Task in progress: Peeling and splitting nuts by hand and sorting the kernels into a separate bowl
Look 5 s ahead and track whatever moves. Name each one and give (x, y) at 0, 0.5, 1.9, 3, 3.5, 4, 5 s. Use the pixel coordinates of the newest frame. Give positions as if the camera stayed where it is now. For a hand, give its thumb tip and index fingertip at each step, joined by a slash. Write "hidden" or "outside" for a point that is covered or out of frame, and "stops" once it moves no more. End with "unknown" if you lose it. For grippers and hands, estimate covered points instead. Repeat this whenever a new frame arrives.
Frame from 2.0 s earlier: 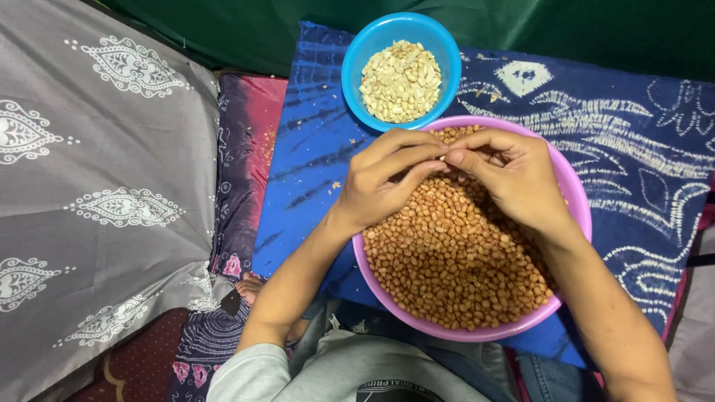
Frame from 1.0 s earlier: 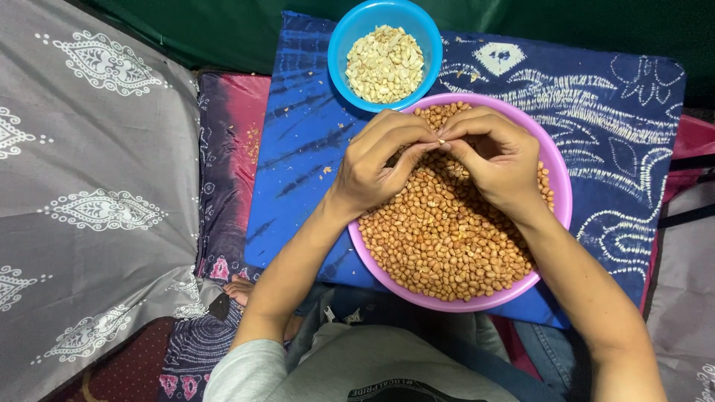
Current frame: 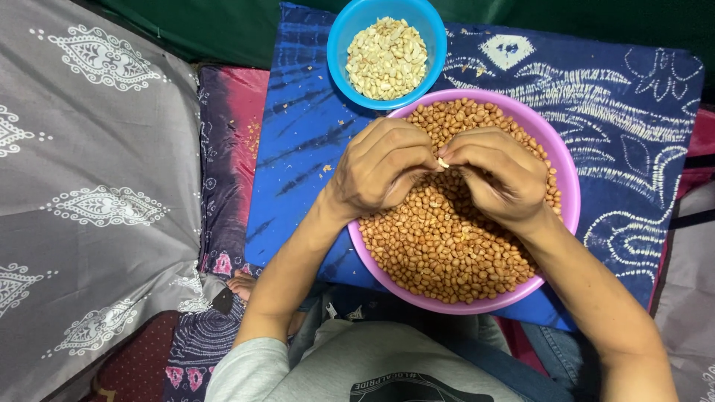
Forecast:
small peanut kernel: (442, 163) (443, 163) (446, 160) (440, 152) (437, 154) (440, 154) (428, 152)
left hand: (433, 165)/(439, 157) (433, 165)/(437, 159) (434, 165)/(438, 154) (435, 158)/(432, 144) (424, 167)/(434, 156) (425, 166)/(430, 151) (419, 163)/(429, 154)
right hand: (454, 153)/(451, 158) (452, 161)/(451, 162) (453, 164)/(460, 161) (451, 158)/(445, 153) (447, 163)/(448, 156) (453, 157)/(446, 157) (443, 163)/(438, 158)

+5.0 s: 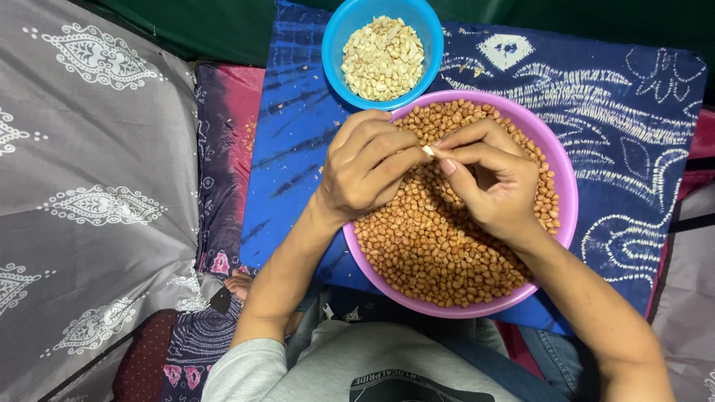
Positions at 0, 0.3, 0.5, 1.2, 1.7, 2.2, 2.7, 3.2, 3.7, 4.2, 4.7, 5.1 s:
small peanut kernel: (428, 151) (428, 148) (429, 148) (428, 145) (429, 141) (427, 141) (433, 140) (436, 145) (438, 141) (441, 134) (437, 138) (434, 143)
left hand: (418, 161)/(428, 153) (418, 147)/(428, 144) (416, 146)/(428, 148) (410, 145)/(423, 145) (417, 142)/(424, 138) (414, 144)/(422, 142) (423, 145)/(433, 144) (431, 145)/(435, 140) (430, 148)/(433, 140) (432, 143)/(439, 133) (427, 143)/(438, 142) (422, 147)/(432, 148)
right hand: (443, 161)/(438, 156) (447, 162)/(437, 155) (448, 162)/(439, 155) (444, 162)/(432, 147) (445, 156)/(435, 143) (442, 156)/(435, 144) (440, 155)/(437, 147) (444, 148)/(447, 153) (444, 142)/(438, 145) (449, 144)/(448, 136) (443, 145)/(443, 141) (442, 147)/(441, 146)

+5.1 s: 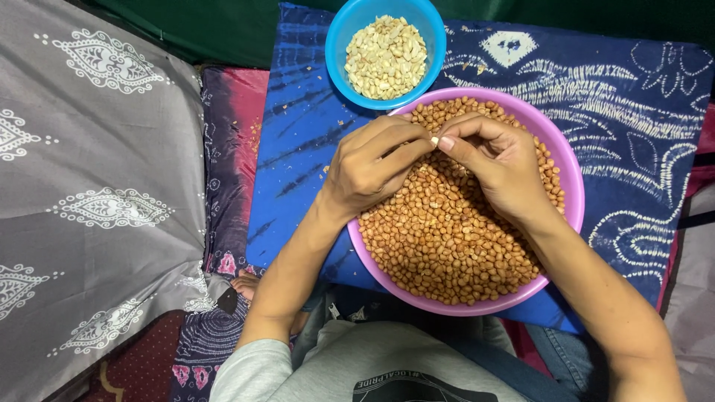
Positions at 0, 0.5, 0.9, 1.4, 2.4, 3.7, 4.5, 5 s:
left hand: (423, 145)/(432, 145) (426, 141)/(436, 131) (430, 140)/(437, 133) (434, 147)/(434, 137) (430, 144)/(433, 139) (431, 156)/(429, 147) (419, 156)/(437, 149) (411, 149)/(428, 150)
right hand: (443, 145)/(442, 144) (444, 141)/(441, 143) (449, 141)/(448, 139) (442, 147)/(448, 139) (446, 145)/(448, 138) (452, 155)/(461, 145) (468, 130)/(463, 129) (442, 145)/(445, 121)

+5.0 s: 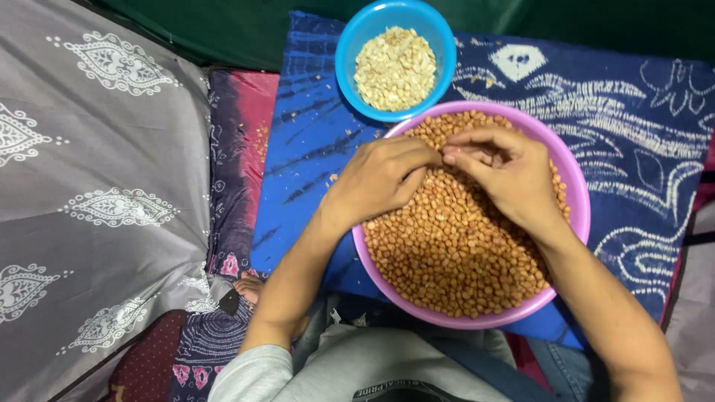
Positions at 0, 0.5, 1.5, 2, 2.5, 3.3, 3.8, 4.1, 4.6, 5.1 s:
left hand: (422, 162)/(438, 163) (410, 130)/(423, 102) (483, 175)/(467, 119) (449, 176)/(459, 132) (459, 201)/(458, 130) (437, 191)/(448, 189) (437, 200)/(464, 192) (440, 189)/(461, 177) (462, 196)/(481, 188) (468, 196)/(481, 179)
right hand: (452, 158)/(456, 135) (448, 100)/(431, 82) (505, 145)/(497, 103) (453, 216)/(436, 193) (496, 179)/(477, 137) (484, 212)/(471, 200) (499, 211)/(482, 186) (481, 218)/(475, 201) (475, 203)/(477, 200) (478, 192)/(479, 186)

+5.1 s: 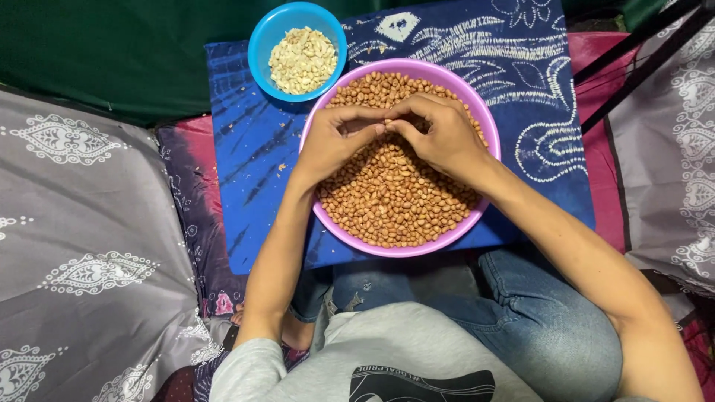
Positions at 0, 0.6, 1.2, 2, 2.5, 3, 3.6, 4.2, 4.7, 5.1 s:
small peanut kernel: (387, 123) (377, 106) (371, 109) (380, 112) (384, 113) (379, 109) (373, 108) (377, 106) (374, 102) (369, 104)
left hand: (382, 129)/(387, 110) (378, 117)/(377, 102) (372, 114)/(368, 108) (378, 111)/(378, 104) (381, 116)/(382, 108) (376, 118)/(381, 103) (370, 117)/(370, 97) (372, 118)/(369, 102) (375, 108)/(366, 93) (369, 112)/(358, 98)
right hand: (391, 125)/(389, 118) (387, 110)/(381, 74) (379, 114)/(372, 109) (387, 115)/(387, 105) (392, 111)/(390, 111) (392, 107)/(391, 107) (389, 115)/(375, 101) (399, 115)/(386, 111) (380, 105)/(375, 102) (376, 110)/(373, 103)

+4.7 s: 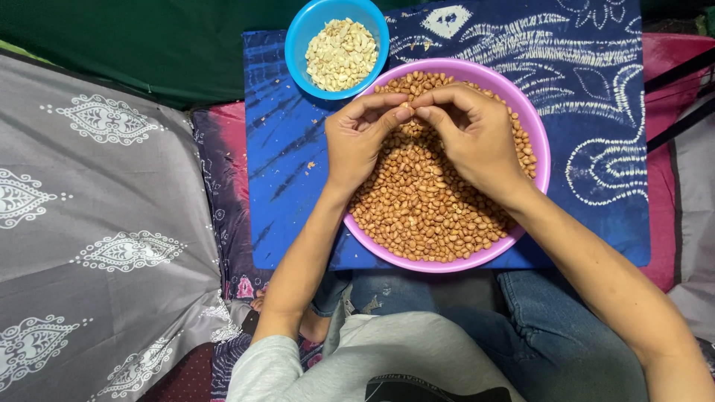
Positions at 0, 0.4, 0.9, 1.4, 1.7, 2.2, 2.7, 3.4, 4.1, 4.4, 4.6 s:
small peanut kernel: (411, 106) (405, 108) (396, 109) (401, 105) (400, 101) (392, 97) (398, 106) (412, 119) stops
left hand: (411, 111)/(403, 94) (404, 116)/(394, 99) (401, 118)/(391, 103) (401, 113)/(392, 99) (401, 112)/(389, 96) (391, 104)/(383, 91) (397, 113)/(389, 96) (406, 119)/(407, 112) (406, 122)/(412, 118) stops
right hand: (418, 111)/(413, 107) (413, 114)/(410, 107) (413, 116)/(405, 108) (412, 109)/(412, 106) (414, 100)/(414, 100) (408, 98)/(404, 97) (415, 117)/(416, 111) (423, 127)/(420, 117) (427, 126)/(426, 116) stops

